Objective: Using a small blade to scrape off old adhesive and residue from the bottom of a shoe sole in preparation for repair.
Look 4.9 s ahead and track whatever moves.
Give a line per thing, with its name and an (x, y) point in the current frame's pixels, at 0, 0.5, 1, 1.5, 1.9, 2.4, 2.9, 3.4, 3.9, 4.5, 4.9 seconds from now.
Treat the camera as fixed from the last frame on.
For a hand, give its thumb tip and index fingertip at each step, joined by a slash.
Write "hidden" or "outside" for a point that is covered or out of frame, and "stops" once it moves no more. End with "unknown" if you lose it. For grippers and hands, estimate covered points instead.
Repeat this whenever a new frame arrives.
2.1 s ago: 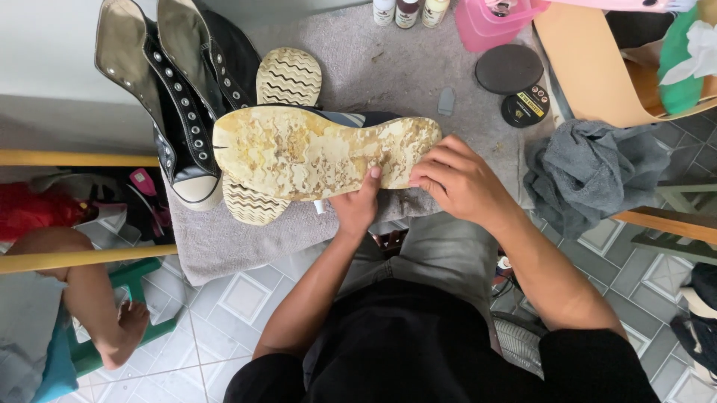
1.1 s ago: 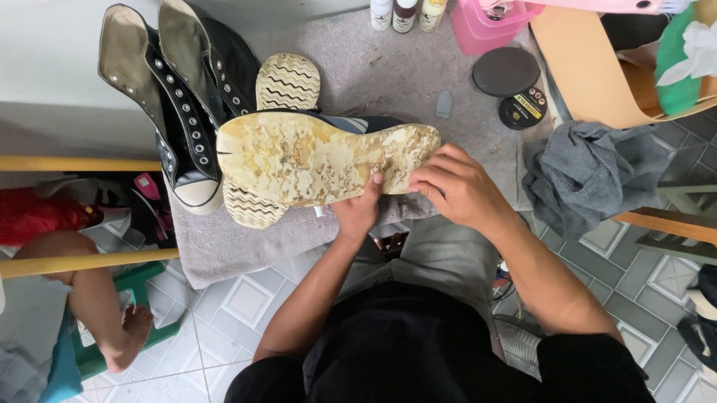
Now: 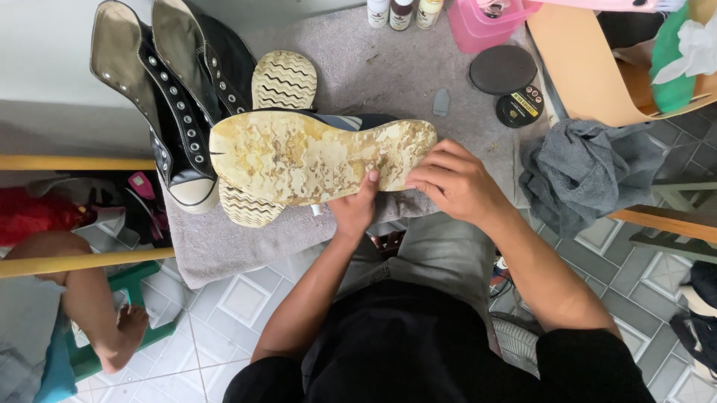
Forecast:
right hand: (406, 179)/(402, 180) (408, 182)/(409, 185) (412, 185)/(408, 177) (406, 181)/(401, 181) (409, 184)/(406, 181) (411, 188)/(425, 186) (415, 185)/(407, 181) (412, 180)/(403, 180) (423, 176)/(427, 177) (423, 157)/(430, 148) (384, 176)/(408, 109)

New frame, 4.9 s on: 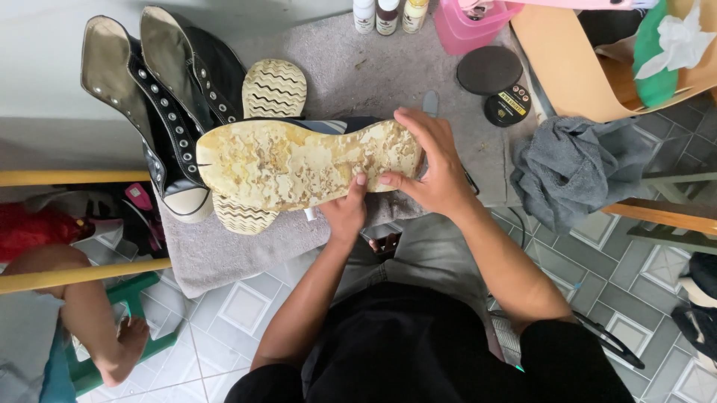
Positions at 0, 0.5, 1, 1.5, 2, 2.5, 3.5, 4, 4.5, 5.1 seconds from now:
left hand: (365, 173)/(340, 155) (365, 175)/(338, 156) (367, 174)/(341, 154) (365, 175)/(340, 155) (377, 178)/(348, 158) (375, 175)/(346, 155) (376, 175)/(353, 159) (375, 176)/(354, 161) (374, 177)/(351, 161) (370, 173)/(348, 158)
right hand: (375, 177)/(396, 111) (382, 176)/(404, 117) (400, 166)/(407, 127) (388, 180)/(394, 162) (384, 184)/(389, 184) (387, 182)/(390, 180) (388, 185)/(391, 186) stops

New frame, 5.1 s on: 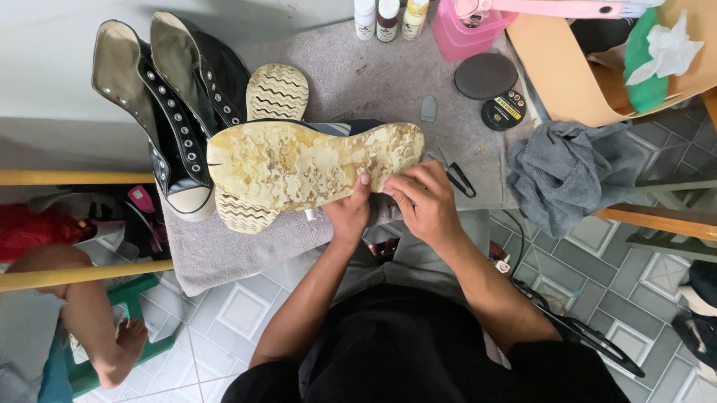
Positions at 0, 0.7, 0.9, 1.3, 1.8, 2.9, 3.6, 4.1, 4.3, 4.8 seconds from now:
navy sneaker with worn yellowish sole: (315, 165) (316, 166) (316, 165) (316, 166) (317, 164) (320, 168) (299, 92) (273, 9) (275, 16) (278, 26)
small black thread snips: (456, 175) (456, 175) (456, 175) (456, 175) (456, 175) (456, 175) (456, 175) (456, 175) (455, 167) (481, 140)
left hand: (370, 174)/(348, 159) (373, 177)/(351, 161) (373, 176)/(350, 160) (375, 177)/(352, 160) (377, 175)/(353, 158) (378, 178)/(354, 161) (339, 155)/(330, 131) (319, 97)/(332, 77) (324, 92)/(310, 60) (303, 86)/(289, 59)
right hand: (388, 185)/(385, 186) (389, 174)/(395, 179) (389, 174)/(396, 179) (387, 175)/(398, 176) (392, 172)/(399, 176) (406, 161)/(408, 164) (407, 146)/(420, 102) (462, 85)/(465, 74) (447, 173)/(455, 150) (467, 150)/(463, 147)

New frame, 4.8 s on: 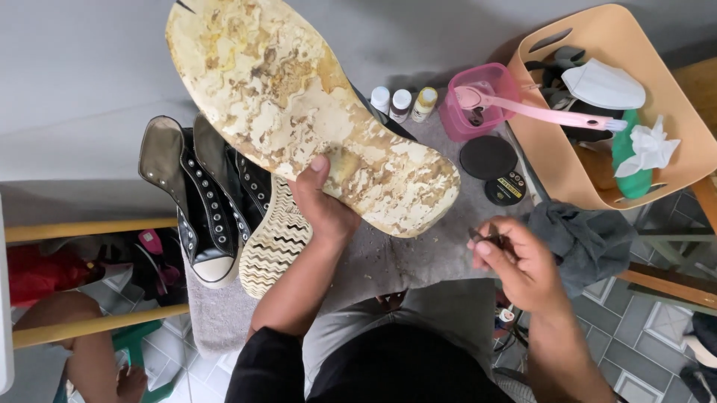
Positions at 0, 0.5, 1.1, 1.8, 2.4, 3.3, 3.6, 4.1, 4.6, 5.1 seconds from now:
navy sneaker with worn yellowish sole: (305, 121) (244, 160) (237, 179) (235, 188) (293, 157) (247, 180) (244, 185) (237, 193) (273, 166) (332, 205)
small black thread snips: (488, 238) (388, 180) (385, 175) (379, 174) (399, 165) (379, 178) (380, 178) (448, 145) (461, 89) (507, 100)
left hand: (325, 172)/(312, 145) (293, 204)/(318, 216) (295, 202)/(323, 202) (302, 208)/(321, 213) (340, 194)/(352, 202) (320, 219)/(315, 213) (309, 220)/(332, 212) (294, 225)/(311, 176) (342, 212)/(347, 185) (360, 271)/(376, 242)
right hand: (476, 245)/(472, 241) (368, 183)/(371, 158) (366, 182)/(369, 160) (356, 186)/(356, 152) (378, 171)/(393, 138) (375, 189)/(366, 157) (373, 189)/(363, 157) (408, 139)/(433, 118) (413, 107)/(447, 90) (457, 92)/(491, 74)

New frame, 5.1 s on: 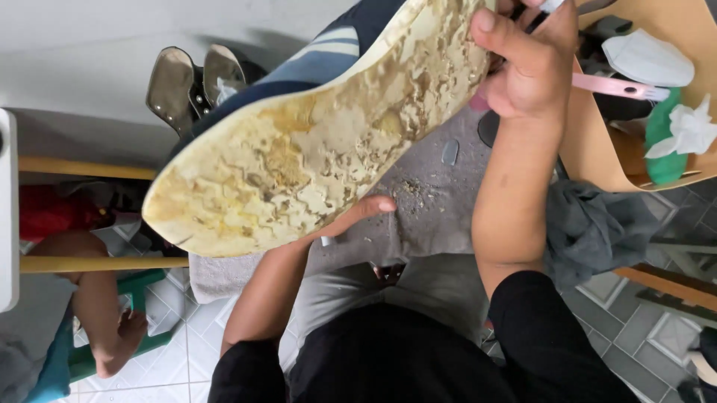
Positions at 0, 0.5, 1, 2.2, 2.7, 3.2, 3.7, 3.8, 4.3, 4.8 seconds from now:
navy sneaker with worn yellowish sole: (336, 140) (377, 125) (357, 117) (338, 91) (320, 88) stops
small black thread snips: (536, 18) (543, 37) outside (431, 101) (441, 105) (440, 107) (429, 102) stops
left hand: (361, 221)/(380, 195) (248, 243)/(247, 198) (372, 118)/(333, 34) (310, 90)/(266, 33) (283, 90)/(243, 47) (292, 106)/(241, 41) (276, 90)/(255, 24) (273, 87)/(253, 23) (280, 97)/(256, 23) (288, 93)/(260, 20)
right hand: (481, 15)/outside (470, 62)/(544, 28) (478, 10)/(501, 19) (395, 103)/(419, 95) (409, 108)/(423, 100) (406, 109)/(422, 105) (395, 103)/(415, 100) (395, 105)/(412, 100) (394, 111)/(411, 109) (391, 110)/(412, 105)

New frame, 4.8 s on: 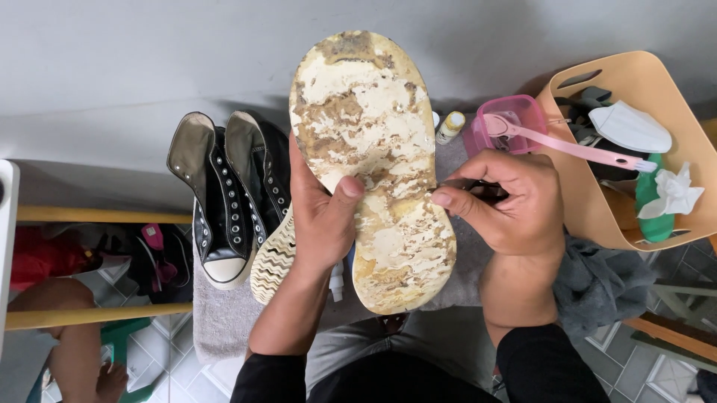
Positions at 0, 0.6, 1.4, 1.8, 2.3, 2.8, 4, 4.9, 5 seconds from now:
navy sneaker with worn yellowish sole: (376, 176) (370, 167) (342, 158) (351, 161) (363, 167) (377, 159) (386, 169) stops
small black thread snips: (470, 189) (463, 181) (468, 175) (461, 179) (458, 185) (431, 200) (460, 202) (470, 193) (464, 191)
left hand: (349, 187)/(316, 112) (354, 195)/(283, 100) (321, 195)/(238, 138) (340, 211)/(243, 127) (360, 227)/(258, 122) (378, 212)/(290, 109) (366, 206)/(303, 97) (367, 200)/(304, 97) (369, 200)/(304, 98)
right hand: (433, 195)/(451, 190) (420, 181)/(451, 185) (425, 171)/(451, 173) (414, 178)/(446, 177) (413, 197)/(453, 186) (396, 211)/(425, 200) (421, 206)/(459, 204) (435, 194)/(466, 195) (431, 196)/(466, 193)

